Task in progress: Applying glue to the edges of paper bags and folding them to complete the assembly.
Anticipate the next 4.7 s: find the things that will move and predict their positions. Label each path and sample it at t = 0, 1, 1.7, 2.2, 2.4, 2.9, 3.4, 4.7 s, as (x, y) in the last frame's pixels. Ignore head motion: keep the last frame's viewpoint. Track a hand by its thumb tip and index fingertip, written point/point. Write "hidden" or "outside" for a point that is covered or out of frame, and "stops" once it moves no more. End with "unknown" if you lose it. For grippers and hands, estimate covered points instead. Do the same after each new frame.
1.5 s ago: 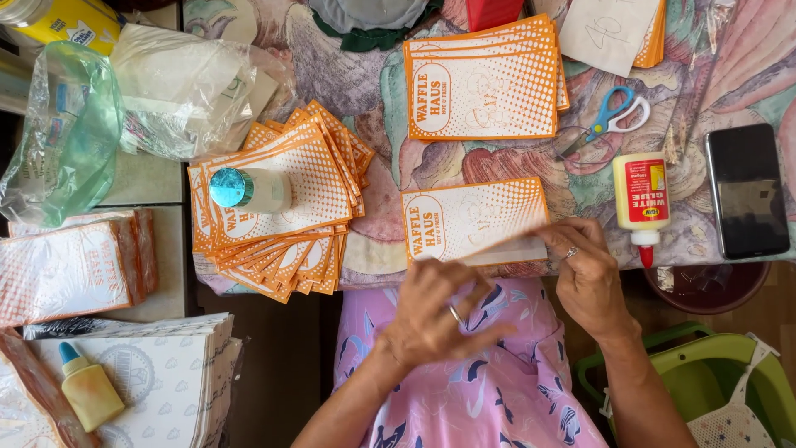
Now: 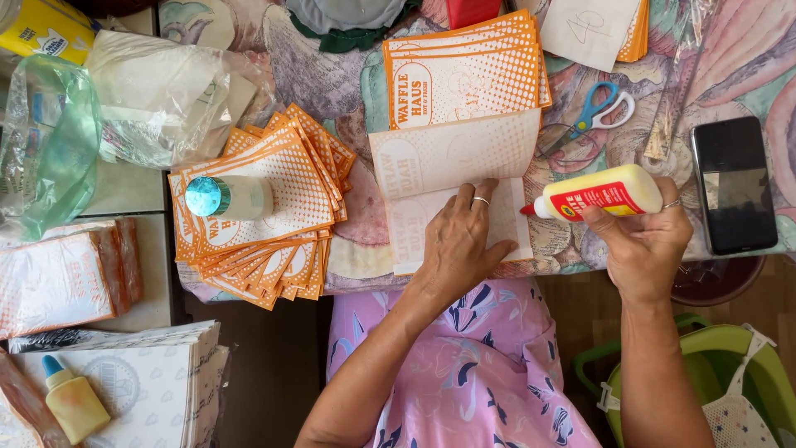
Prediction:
white glue bottle with red nozzle: (597, 197) (599, 238) (473, 265) (645, 212) (632, 207) (624, 209) stops
orange and white Waffle Haus paper bag: (458, 193) (452, 191) (461, 189) (458, 226) (458, 226) (457, 229) (459, 227) (450, 234)
left hand: (512, 244)/(494, 181) (512, 244)/(493, 182) (480, 205)/(493, 205) (493, 296)/(495, 290) (460, 321)/(463, 325) (417, 281)/(423, 271) (412, 273)/(419, 265) (478, 284)/(404, 204)
right hand: (588, 207)/(626, 176) (597, 250)/(625, 236) (468, 281)/(491, 258) (666, 197)/(662, 189) (636, 195)/(648, 183) (527, 259)/(523, 253) (525, 259)/(516, 252) (521, 263)/(498, 194)

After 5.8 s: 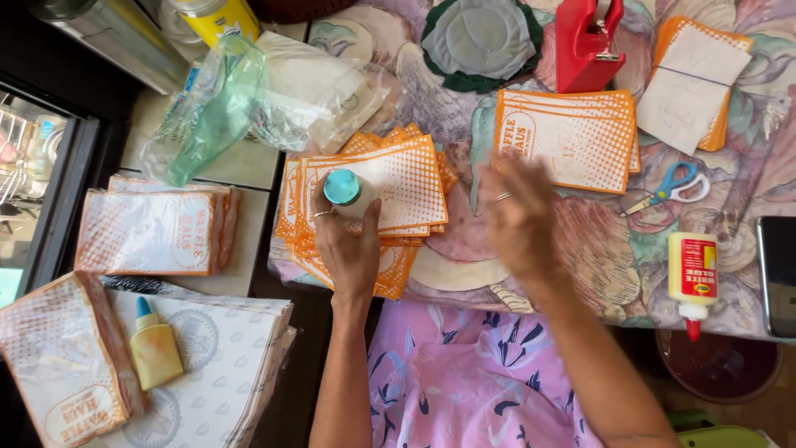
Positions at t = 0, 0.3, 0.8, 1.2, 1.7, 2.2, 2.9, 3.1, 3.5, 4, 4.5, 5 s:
white glue bottle with red nozzle: (693, 274) (693, 274) (693, 274) (693, 274) (693, 274) (693, 274) (693, 274) (693, 274) (703, 262) (665, 260) (664, 249) (663, 296)
orange and white Waffle Haus paper bag: (563, 149) (563, 149) (562, 147) (565, 149) (544, 242) (539, 249) (543, 251) (535, 254) (532, 228) (531, 229) (530, 235) (528, 241)
left hand: (377, 202)/(329, 179) (387, 220)/(329, 219) (504, 248)/(504, 238) (560, 262)/(569, 256) (535, 279)/(541, 272) (532, 275)/(528, 276) (586, 291)/(580, 265) (548, 279)/(564, 259) (567, 270)/(563, 222) (577, 287)/(563, 222) (576, 287)/(563, 221) (566, 279)/(563, 222)
right hand: (483, 187)/(477, 167) (570, 187)/(566, 181) (574, 188)/(571, 182) (588, 183)/(585, 168) (571, 279)/(561, 272) (632, 293)/(604, 282) (647, 298)/(626, 253) (682, 279)/(726, 255) (695, 270)/(717, 252) (647, 268)/(687, 256) (642, 255)/(681, 252) (641, 303)/(676, 300)

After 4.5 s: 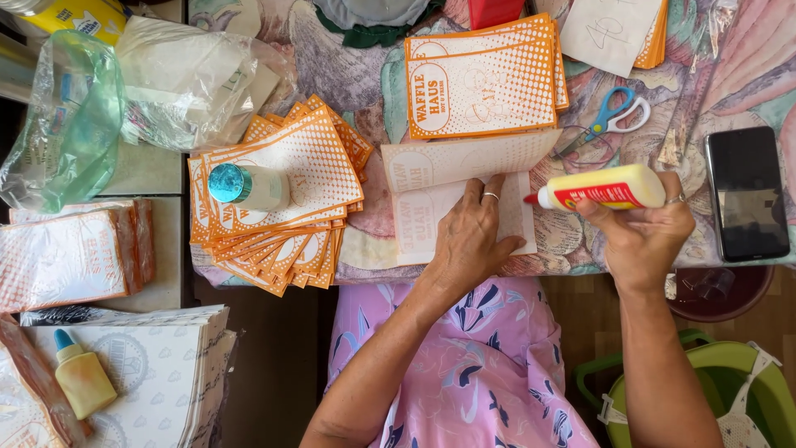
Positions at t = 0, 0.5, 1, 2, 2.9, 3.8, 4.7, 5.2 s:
white glue bottle with red nozzle: (599, 190) (604, 241) (485, 259) (614, 208) stops
small bottle with teal foil cap: (249, 187) (249, 187) (249, 187) (249, 187) (249, 187) (249, 187) (162, 215) (250, 188)
orange and white Waffle Haus paper bag: (464, 197) (463, 203) (463, 182) (464, 220) (465, 219) (463, 220) (321, 183) (298, 182)
left hand: (522, 242)/(500, 175) (511, 236)/(499, 176) (497, 185)/(506, 189) (465, 291)/(470, 292) (423, 263)/(428, 256) (472, 254)/(407, 189) (198, 201)/(99, 210) (281, 190)/(188, 178)
right hand: (582, 199)/(623, 190) (588, 250)/(624, 241) (476, 274)/(506, 252) (624, 198)/(642, 189) (526, 252)/(525, 236) (530, 254)/(518, 179) (341, 213)/(292, 191) (476, 142)/(458, 108)

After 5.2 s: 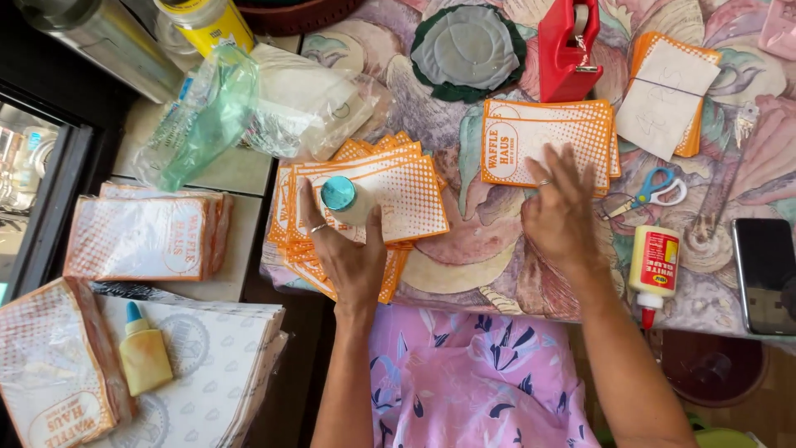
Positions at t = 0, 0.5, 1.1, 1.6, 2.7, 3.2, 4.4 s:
white glue bottle with red nozzle: (654, 268) (654, 268) (654, 268) (654, 268) (659, 260) (651, 228) (612, 298)
orange and white Waffle Haus paper bag: (546, 153) (532, 242) (537, 255) (539, 258) (526, 254) stops
left hand: (370, 206)/(300, 182) (506, 279)/(512, 272) (520, 280)/(513, 284) (595, 344)/(607, 330) (567, 275)/(547, 227) (568, 276)/(548, 225) (561, 253)/(551, 247)
right hand: (535, 195)/(525, 164) (549, 275)/(533, 267) (620, 302)/(607, 297) (604, 292)/(580, 268) (638, 266)/(669, 259) (629, 231)/(663, 222) (593, 302)/(621, 299)

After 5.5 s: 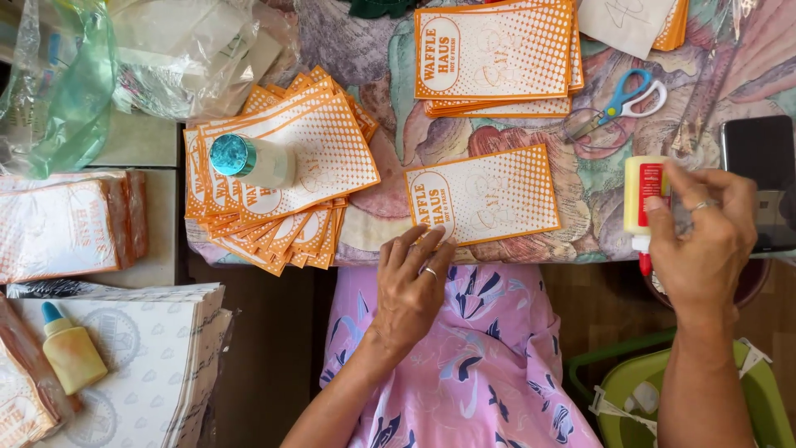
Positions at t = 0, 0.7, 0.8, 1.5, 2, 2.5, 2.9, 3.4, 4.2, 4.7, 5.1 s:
small bottle with teal foil cap: (251, 159) (251, 159) (251, 159) (251, 159) (251, 159) (249, 159) (196, 166) (246, 155) stops
orange and white Waffle Haus paper bag: (483, 197) (479, 196) (479, 196) (479, 198) (464, 205) (423, 194) (289, 162) (294, 154) stops
orange and white Waffle Haus paper bag: (491, 53) (491, 53) (491, 53) (491, 53) (491, 53) (491, 53) (491, 53) (495, 71) (483, 183) (481, 183) (488, 183)
left hand: (442, 251)/(452, 243) (441, 246)/(449, 239) (444, 245)/(448, 238) (547, 205)/(521, 153) (481, 281)/(430, 212) (281, 169)/(218, 149) (241, 170)/(143, 162) (312, 194)/(262, 192) (465, 217)/(463, 218) (532, 279)/(510, 267) (502, 212)/(527, 198)
right hand: (656, 198)/(675, 161) (550, 226)/(543, 220) (550, 223)/(542, 211) (557, 228)/(534, 150) (531, 236)/(516, 166) (482, 199)/(447, 193) (277, 227)/(266, 170) (527, 119)/(510, 114) (591, 234)/(577, 203) (571, 209)/(549, 158) (579, 219)/(561, 175)

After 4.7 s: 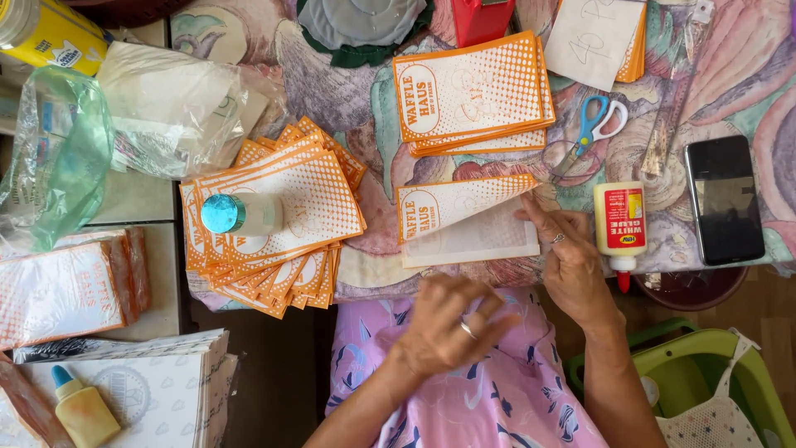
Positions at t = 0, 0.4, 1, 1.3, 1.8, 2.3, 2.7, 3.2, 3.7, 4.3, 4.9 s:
white glue bottle with red nozzle: (621, 225) (621, 225) (621, 225) (621, 225) (612, 200) (596, 173) (602, 216) (589, 249) (473, 260) (625, 228) (613, 225)
left hand: (522, 315)/(500, 306) (489, 244)/(512, 229) (501, 221)/(511, 215) (508, 217)/(494, 208) (513, 233)/(503, 181) (516, 245)/(503, 182) (515, 246)/(500, 182) (507, 224)/(493, 215) (507, 192)/(501, 227) (502, 315)/(503, 311) (419, 268)/(430, 259)
right hand: (554, 237)/(528, 195) (562, 247)/(542, 208) (536, 251)/(533, 237) (607, 235)/(658, 201) (602, 213)/(645, 191) (582, 181)/(622, 177) (590, 225)/(621, 211) (579, 258)/(612, 250) (468, 276)/(496, 257) (626, 219)/(631, 217) (529, 255)/(522, 252)

